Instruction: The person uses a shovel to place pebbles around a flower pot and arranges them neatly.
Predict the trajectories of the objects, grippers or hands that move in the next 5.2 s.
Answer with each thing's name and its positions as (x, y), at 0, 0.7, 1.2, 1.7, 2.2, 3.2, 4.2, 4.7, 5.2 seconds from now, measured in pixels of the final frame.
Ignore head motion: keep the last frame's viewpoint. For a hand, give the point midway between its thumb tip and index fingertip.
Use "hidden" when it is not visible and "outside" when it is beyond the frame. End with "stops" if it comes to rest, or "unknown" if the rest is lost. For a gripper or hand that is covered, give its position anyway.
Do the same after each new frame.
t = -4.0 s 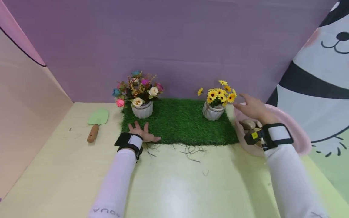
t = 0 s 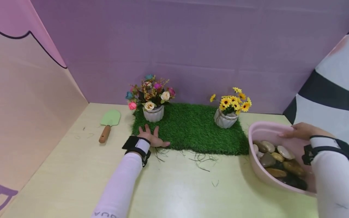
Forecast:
pink plastic basin of pebbles: hidden (286, 168) (284, 171) (281, 173) (274, 174) (253, 174) (239, 173) (238, 173) (229, 170)

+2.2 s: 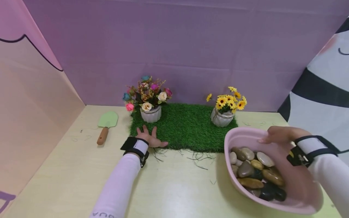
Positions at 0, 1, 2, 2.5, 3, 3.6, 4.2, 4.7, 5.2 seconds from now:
pink plastic basin of pebbles: (270, 170) (250, 171) (236, 170) (235, 170) (226, 168) (216, 165) (209, 161) (206, 159) (201, 158)
right hand: (265, 139) (245, 139) (233, 137) (230, 135) (227, 134) (220, 132) (214, 128) (211, 127) (206, 126)

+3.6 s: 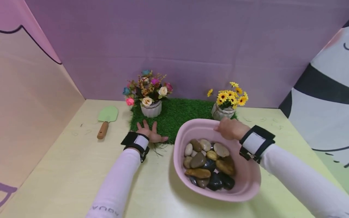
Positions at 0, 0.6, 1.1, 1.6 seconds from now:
pink plastic basin of pebbles: (216, 160) (209, 157) (206, 155) (201, 154)
right hand: (221, 128) (214, 124) (211, 123) (206, 122)

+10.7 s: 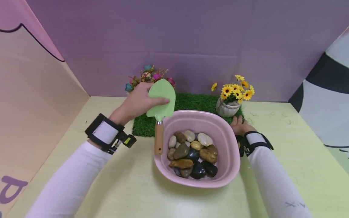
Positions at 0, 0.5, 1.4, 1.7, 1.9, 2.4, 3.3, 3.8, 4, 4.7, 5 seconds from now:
green shovel with wooden handle: (160, 114) (176, 115) (179, 120) (181, 117) (181, 117) (182, 118) (187, 117) (194, 113) (193, 114) (189, 115) (187, 116)
left hand: (167, 102) (180, 102) (179, 107) (181, 103) (182, 103) (182, 104) (185, 105) (170, 120) (166, 123) (169, 126) (168, 125)

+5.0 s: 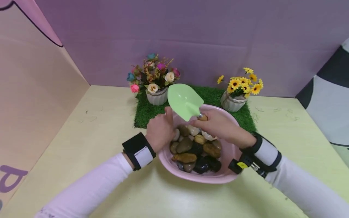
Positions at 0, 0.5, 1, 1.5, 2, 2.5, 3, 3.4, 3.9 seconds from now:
green shovel with wooden handle: (193, 110) (218, 115) (221, 117) (221, 124) (225, 127) (224, 126) (221, 128) (216, 123) (211, 123)
right hand: (201, 123) (229, 120) (231, 115) (233, 125) (234, 129) (233, 127) (231, 128) (226, 117) (220, 126)

